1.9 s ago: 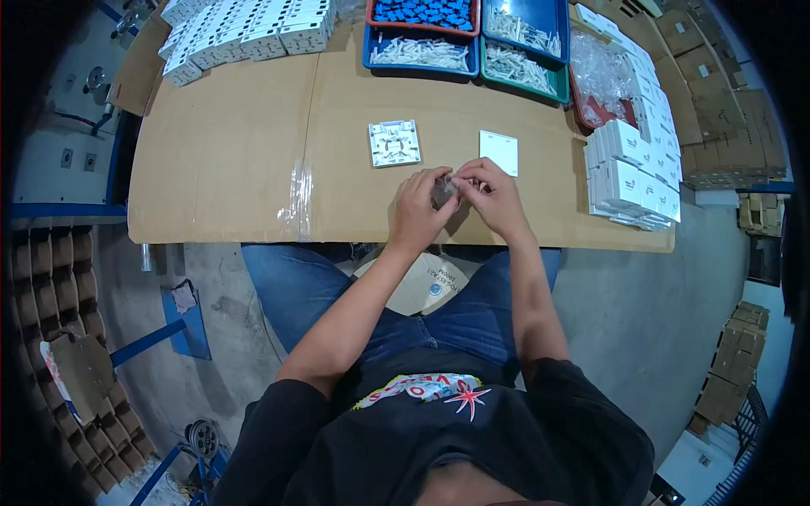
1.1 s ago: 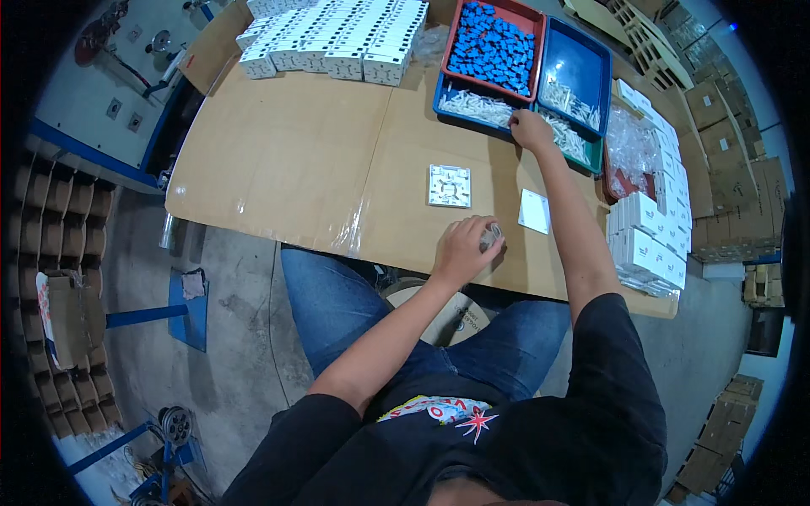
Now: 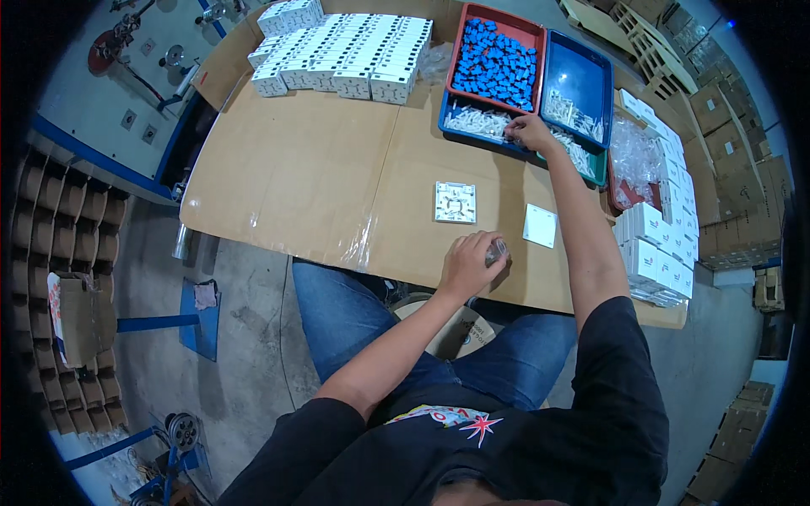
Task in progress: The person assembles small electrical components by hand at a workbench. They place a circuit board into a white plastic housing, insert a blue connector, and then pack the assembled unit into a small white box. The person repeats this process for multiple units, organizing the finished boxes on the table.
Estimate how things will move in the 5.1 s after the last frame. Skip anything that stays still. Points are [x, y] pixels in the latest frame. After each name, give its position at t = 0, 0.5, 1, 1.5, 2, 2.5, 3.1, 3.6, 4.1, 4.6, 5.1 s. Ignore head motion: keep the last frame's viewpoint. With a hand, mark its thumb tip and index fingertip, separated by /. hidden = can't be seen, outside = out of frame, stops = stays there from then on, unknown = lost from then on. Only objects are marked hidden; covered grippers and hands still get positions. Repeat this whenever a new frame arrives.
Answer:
small clear plastic bag: [495, 252] [495, 251] [490, 249] [489, 248] [492, 251] [490, 251] [491, 251] hidden hidden hidden [523, 215]
thin white plastic stick: hidden hidden hidden hidden hidden hidden hidden hidden hidden [607, 123] [613, 199]
small white plastic part: hidden hidden hidden hidden hidden [542, 180] [503, 238] hidden hidden hidden hidden
left hand: [506, 256]/[499, 238] [506, 256]/[499, 238] [502, 255]/[496, 232] [501, 252]/[494, 233] [503, 255]/[496, 237] [505, 257]/[497, 237] [503, 255]/[498, 235] [492, 243]/[497, 236] [492, 245]/[496, 237] [493, 237]/[498, 228] [518, 185]/[545, 186]
right hand: [506, 133]/[508, 132] [511, 124]/[512, 125] [515, 225]/[514, 221] [516, 223]/[515, 221] [560, 153]/[565, 152] [547, 181]/[548, 175] [509, 240]/[507, 236] [579, 128]/[581, 128] [572, 118]/[576, 119] [604, 124]/[603, 124] [599, 196]/[601, 186]

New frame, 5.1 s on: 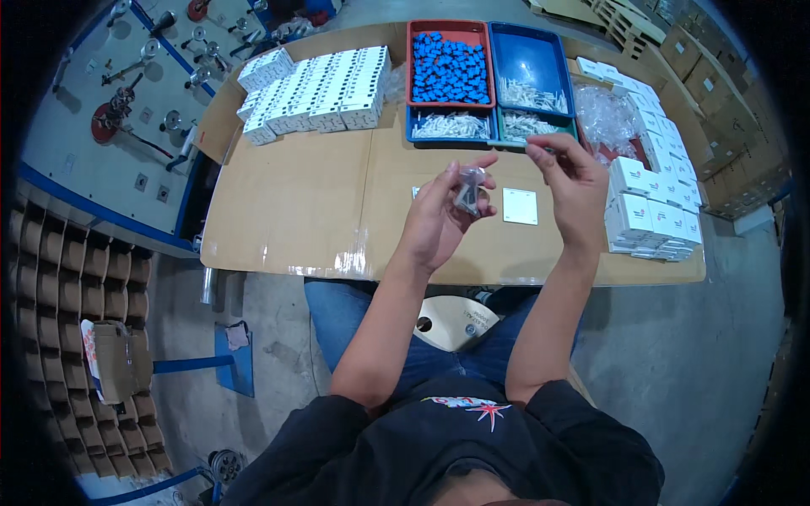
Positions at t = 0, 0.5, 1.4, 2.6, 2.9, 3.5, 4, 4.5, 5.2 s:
small clear plastic bag: [468, 190] [467, 209] [469, 197] [463, 194] [463, 195] [463, 199] [462, 199] [459, 202] [447, 202]
thin white plastic stick: [547, 149] [493, 190] hidden hidden hidden hidden hidden hidden hidden
left hand: [450, 164]/[486, 160] [460, 186]/[483, 177] [464, 192]/[470, 186] [454, 189]/[452, 180] [455, 191]/[453, 181] [458, 193]/[456, 182] [452, 189]/[452, 181] [452, 191]/[451, 183] [450, 193]/[446, 187]
right hand: [531, 151]/[531, 141] [517, 189]/[517, 179] [490, 206]/[495, 198] [480, 188]/[480, 175] [477, 189]/[478, 179] [474, 188]/[473, 181] [470, 187]/[470, 180] [467, 190]/[467, 182] [463, 193]/[463, 189]

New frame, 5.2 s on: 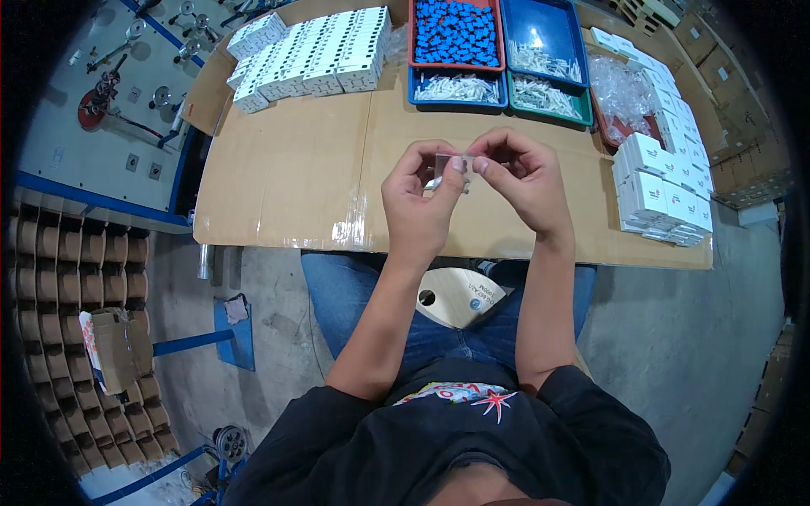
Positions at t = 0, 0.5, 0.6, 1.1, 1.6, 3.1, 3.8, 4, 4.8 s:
small clear plastic bag: [457, 171] [457, 171] [456, 171] [463, 167] [462, 169] [444, 162] [438, 167] [436, 170] [438, 181]
left hand: [461, 160]/[456, 154] [458, 161]/[455, 154] [458, 161]/[455, 154] [452, 158]/[451, 147] [448, 158]/[448, 152] [431, 157]/[441, 150] [434, 176]/[431, 163] [434, 177]/[431, 166] [432, 192]/[429, 181]
right hand: [475, 161]/[475, 156] [474, 159]/[473, 153] [472, 158]/[472, 151] [477, 156]/[478, 152] [475, 158]/[476, 155] [459, 156]/[458, 142] [452, 165]/[450, 159] [452, 173]/[449, 167] [453, 184]/[450, 182]

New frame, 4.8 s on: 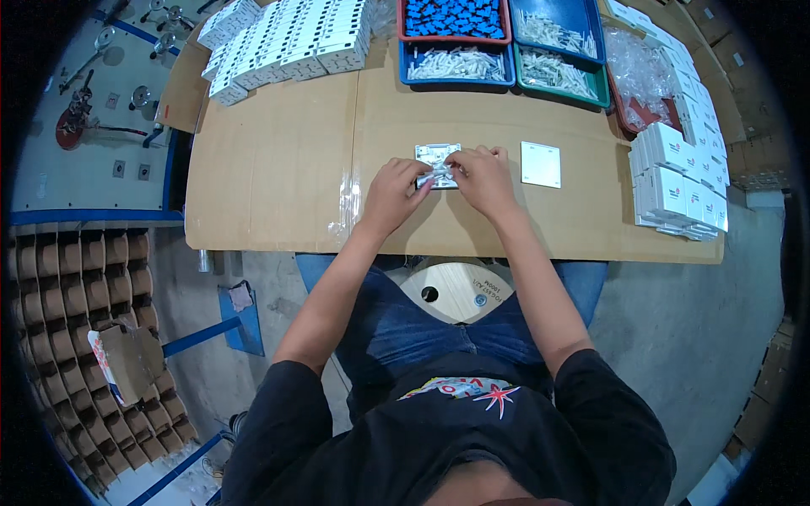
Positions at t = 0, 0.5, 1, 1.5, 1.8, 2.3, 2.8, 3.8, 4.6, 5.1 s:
small blue connector: hidden hidden hidden hidden outside outside [453, 88] [441, 145] [428, 153] [428, 154]
left hand: [432, 183]/[428, 171] [437, 197]/[427, 177] [445, 201]/[415, 149] [445, 201]/[417, 154] [445, 201]/[418, 155] [445, 199]/[418, 153] stops
right hand: [456, 173]/[452, 171] [458, 179]/[454, 179] [458, 54]/[454, 48] outside outside outside [473, 82]/[446, 77] [451, 140]/[443, 135] [435, 159]/[431, 143] [435, 158]/[432, 148]

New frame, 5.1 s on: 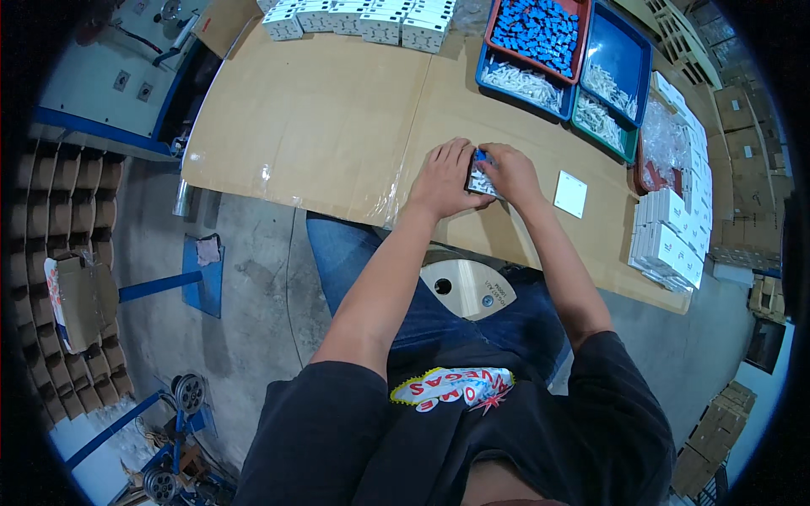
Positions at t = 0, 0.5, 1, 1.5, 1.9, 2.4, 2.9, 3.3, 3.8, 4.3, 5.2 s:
small clear plastic bag: [490, 180] [490, 180] [490, 180] [490, 180] [490, 180] [490, 180] [490, 180] [490, 180] [493, 180] [501, 194] [519, 226]
white square plastic housing base: [482, 175] [478, 171] [489, 179] [489, 179] [489, 179] [489, 179] [489, 179] [491, 174] [489, 175] [494, 197] [513, 223]
white square plastic cover: [571, 194] [571, 194] [571, 194] [571, 194] [571, 194] [571, 194] [571, 194] [571, 194] [567, 189] [579, 222] [569, 225]
small blue connector: [481, 156] [476, 160] [477, 163] [477, 163] [477, 163] [477, 163] [477, 163] [477, 163] [479, 165] [493, 184] [520, 196]
round pale wooden stool: [464, 288] [464, 288] [471, 289] [457, 296] [446, 299] [451, 293] [477, 298] hidden hidden hidden hidden
left hand: [487, 199]/[472, 146] [481, 195]/[473, 146] [475, 300]/[480, 283] [480, 275]/[476, 261] [459, 305]/[451, 304] [460, 310]/[450, 313] [489, 239]/[481, 222] [486, 195]/[458, 138] [484, 197]/[467, 151] [487, 195]/[477, 163] [494, 201]/[530, 198]
right hand: [484, 162]/[482, 151] [478, 174]/[481, 150] [571, 345]/[565, 345] [511, 389]/[506, 394] [520, 391]/[513, 396] [502, 409]/[496, 415] [531, 368]/[529, 375] [598, 281]/[596, 278] [564, 208]/[571, 183] [583, 238]/[583, 219] [561, 240]/[576, 186]

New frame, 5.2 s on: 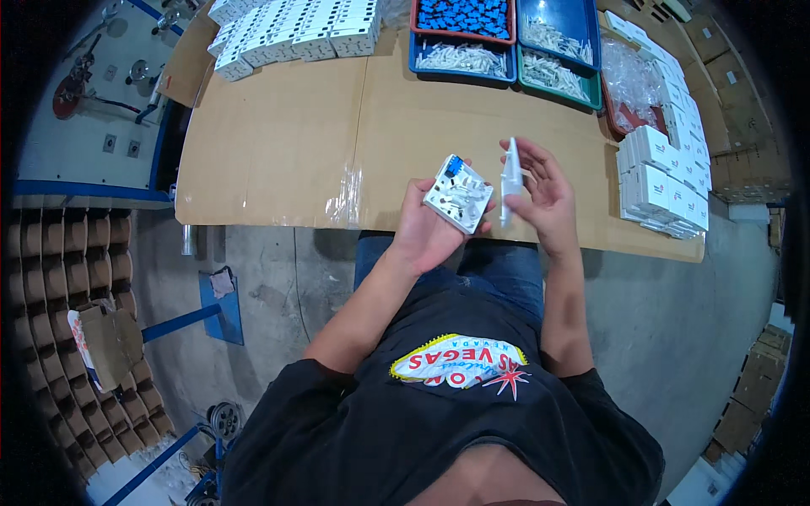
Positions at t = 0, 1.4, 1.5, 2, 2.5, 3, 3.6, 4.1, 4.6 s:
white square plastic housing base: [458, 195] [454, 190] [454, 190] [453, 189] [470, 169] [474, 184] [483, 194] [474, 193] [487, 167]
white square plastic cover: [511, 182] [469, 193] [469, 194] [467, 191] [470, 185] [473, 199] [480, 204] [473, 208] [493, 172]
left hand: [433, 178]/[474, 167] [440, 171]/[470, 160] [441, 172]/[471, 161] [441, 176]/[473, 171] [460, 192]/[460, 171] [461, 207]/[461, 182] [472, 208]/[469, 183] [467, 191]/[460, 171] [463, 187]/[451, 160]
right hand: [506, 200]/[516, 141] [459, 228]/[463, 171] [459, 228]/[463, 171] [457, 229]/[459, 171] [479, 208]/[491, 167] [481, 217]/[488, 192] [486, 213]/[495, 193] [481, 203]/[501, 175] [491, 195]/[504, 164]

